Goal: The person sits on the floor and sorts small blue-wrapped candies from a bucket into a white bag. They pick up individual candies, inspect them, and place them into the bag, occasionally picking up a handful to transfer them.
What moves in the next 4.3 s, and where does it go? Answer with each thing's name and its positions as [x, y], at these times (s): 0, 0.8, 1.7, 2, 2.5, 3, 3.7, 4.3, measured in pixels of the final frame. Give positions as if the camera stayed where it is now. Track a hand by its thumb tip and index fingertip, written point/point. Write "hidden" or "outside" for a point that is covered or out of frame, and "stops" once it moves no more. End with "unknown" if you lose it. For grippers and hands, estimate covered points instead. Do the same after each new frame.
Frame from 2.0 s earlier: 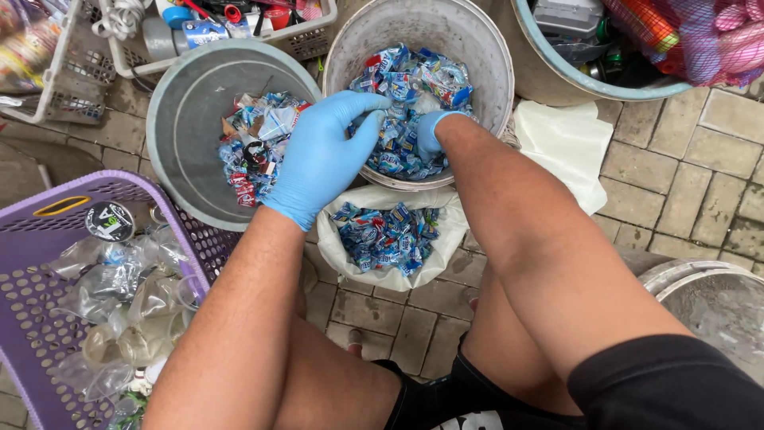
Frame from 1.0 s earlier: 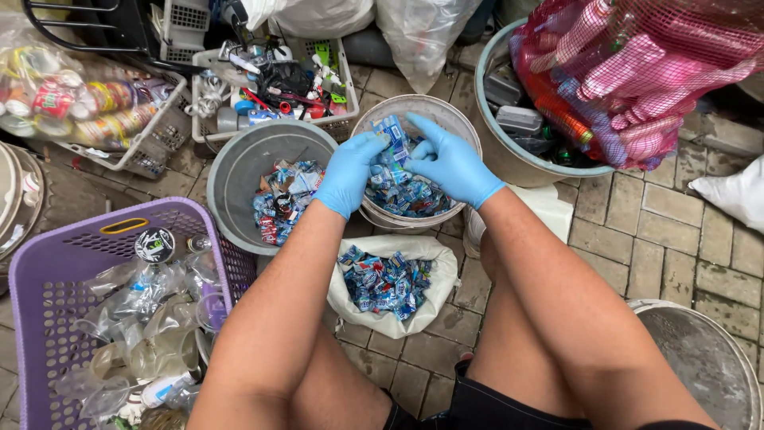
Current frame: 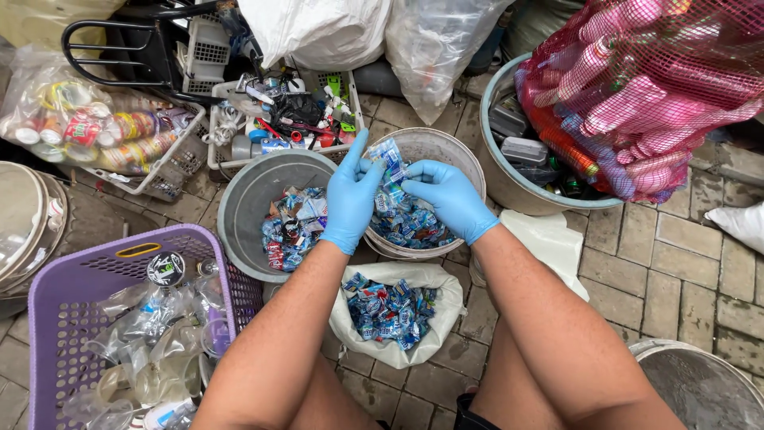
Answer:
blue plastic wrapper: [387, 160] [401, 173] [387, 163] [384, 168] [378, 175] [382, 172] [401, 185] [400, 178]
left hand: [380, 161]/[366, 139] [393, 170]/[371, 138] [376, 161]/[342, 130] [395, 161]/[389, 148] [383, 151]/[383, 152] [391, 160]/[388, 154] [393, 170]/[397, 163] [385, 169]/[398, 164]

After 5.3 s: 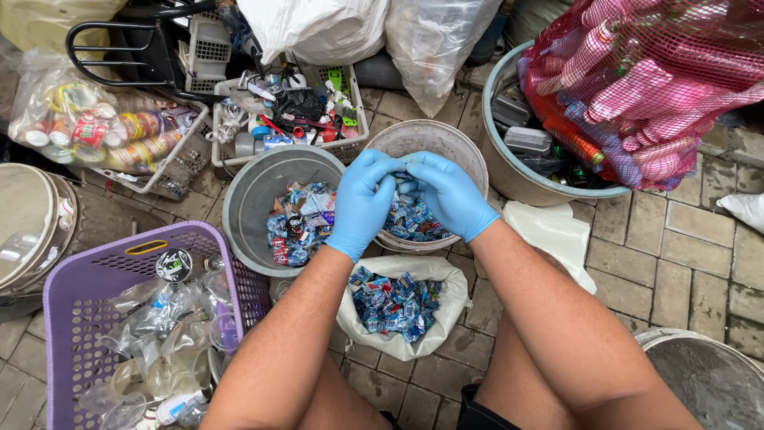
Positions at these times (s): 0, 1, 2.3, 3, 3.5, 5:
blue plastic wrapper: [400, 172] [403, 164] [388, 242] hidden hidden hidden
left hand: [389, 170]/[409, 166] [403, 173]/[399, 148] [377, 184]/[381, 188] [353, 223]/[354, 223] [333, 217]/[327, 226] [407, 282]/[399, 282]
right hand: [406, 163]/[398, 163] [410, 166]/[408, 162] [374, 247]/[388, 254] [337, 298]/[345, 300] [350, 293]/[360, 294] [431, 224]/[438, 226]

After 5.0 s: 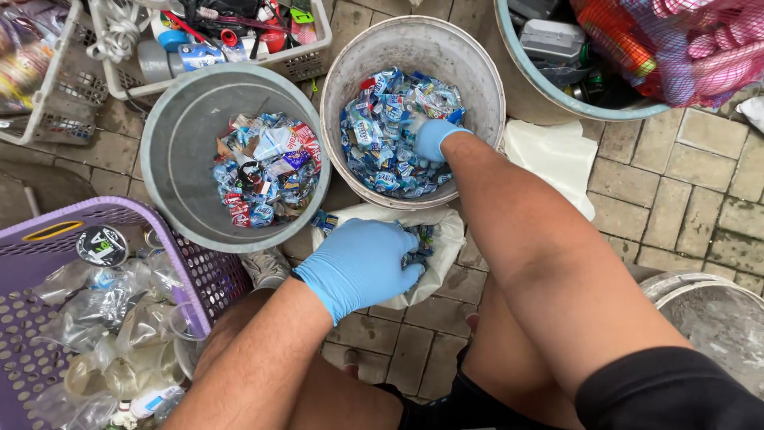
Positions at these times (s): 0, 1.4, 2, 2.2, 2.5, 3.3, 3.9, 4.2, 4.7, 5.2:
blue plastic wrapper: hidden [459, 118] [447, 72] [463, 54] [497, 53] [444, 92] [451, 60] [461, 70] [414, 104] [413, 109]
left hand: [417, 265]/[404, 259] [422, 170]/[388, 91] [427, 123]/[421, 119] [411, 115]/[409, 116] [378, 121]/[377, 126] [394, 115]/[400, 101] [367, 111]/[366, 95] [367, 102]/[372, 84] [390, 97]/[385, 68] [395, 114]/[378, 62]
right hand: [423, 154]/[430, 155] [459, 128]/[453, 148] [444, 79]/[451, 111] [470, 57]/[470, 92] [513, 31]/[521, 63] [438, 120]/[446, 111] [500, 58]/[506, 63] [507, 61]/[516, 64] [433, 106]/[431, 107] [427, 109]/[430, 110]

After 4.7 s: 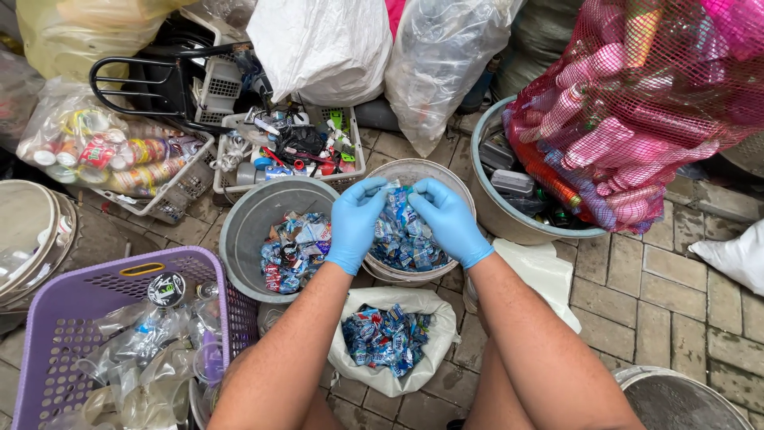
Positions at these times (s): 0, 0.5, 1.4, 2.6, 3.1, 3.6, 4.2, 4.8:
blue plastic wrapper: [400, 195] [398, 196] [386, 199] [370, 195] [381, 182] [394, 190] [397, 203] [397, 197]
left hand: [386, 190]/[385, 176] [388, 198]/[381, 171] [379, 187]/[369, 167] [354, 179]/[342, 161] [399, 192]/[391, 180] [393, 201]/[395, 202] [378, 197]/[392, 189] [398, 203]/[399, 197]
right hand: [410, 196]/[409, 197] [406, 196]/[408, 198] [385, 210]/[390, 206] [389, 209]/[388, 197] [398, 205]/[399, 189] [400, 201]/[402, 193] [416, 184]/[396, 183] [405, 198]/[407, 194]

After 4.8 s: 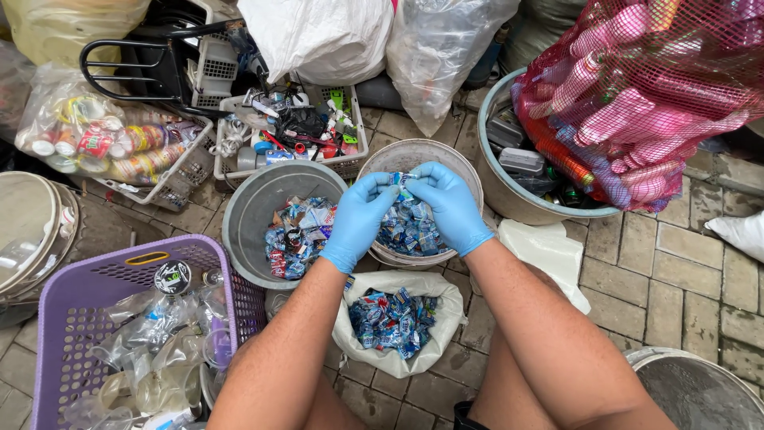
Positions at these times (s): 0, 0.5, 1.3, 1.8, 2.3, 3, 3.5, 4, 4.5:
blue plastic wrapper: [400, 180] [396, 185] [401, 181] [388, 260] hidden hidden hidden hidden hidden
left hand: [400, 186]/[401, 180] [385, 187]/[399, 179] [396, 183]/[398, 179] [362, 176]/[370, 183] [399, 201]/[388, 217] [359, 242]/[363, 246] [426, 339]/[432, 341] [431, 332]/[425, 335] [430, 338]/[417, 346]
right hand: [408, 182]/[410, 177] [403, 182]/[397, 182] [406, 182]/[405, 178] [389, 257]/[388, 260] [387, 326]/[389, 330] [397, 285]/[399, 283] [432, 219]/[421, 215] [430, 223]/[420, 219] [424, 239]/[418, 235]

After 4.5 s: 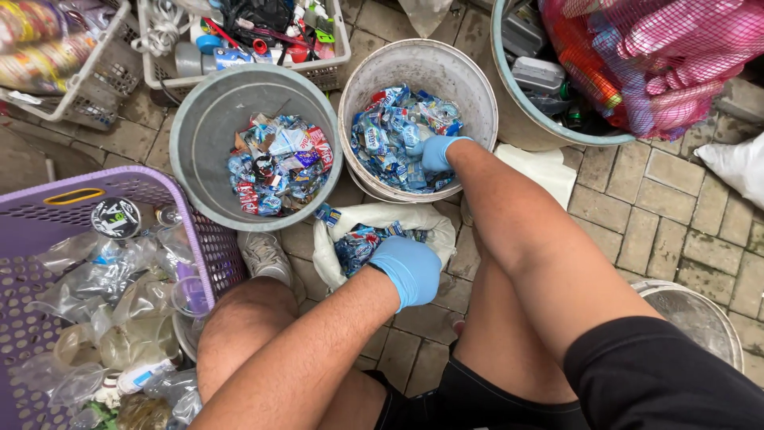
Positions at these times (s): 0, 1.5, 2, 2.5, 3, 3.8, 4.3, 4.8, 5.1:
blue and clear plastic wrapper: [412, 136] [443, 80] [446, 106] [432, 103] [426, 98] [411, 99] [407, 100] [428, 104] [422, 95]
left hand: [433, 275]/[419, 283] [443, 141]/[429, 108] [428, 139]/[427, 131] [414, 114]/[411, 114] [412, 115]/[412, 119] [394, 91]/[411, 99] [408, 95]/[413, 101] [437, 108]/[434, 104] [452, 106]/[436, 90]
right hand: [423, 164]/[414, 159] [449, 107]/[464, 58] [472, 55]/[473, 38] [452, 73]/[456, 56] [453, 69]/[446, 58] [429, 108]/[424, 100] [439, 76]/[428, 68] [435, 89]/[438, 52] [432, 96]/[434, 51]

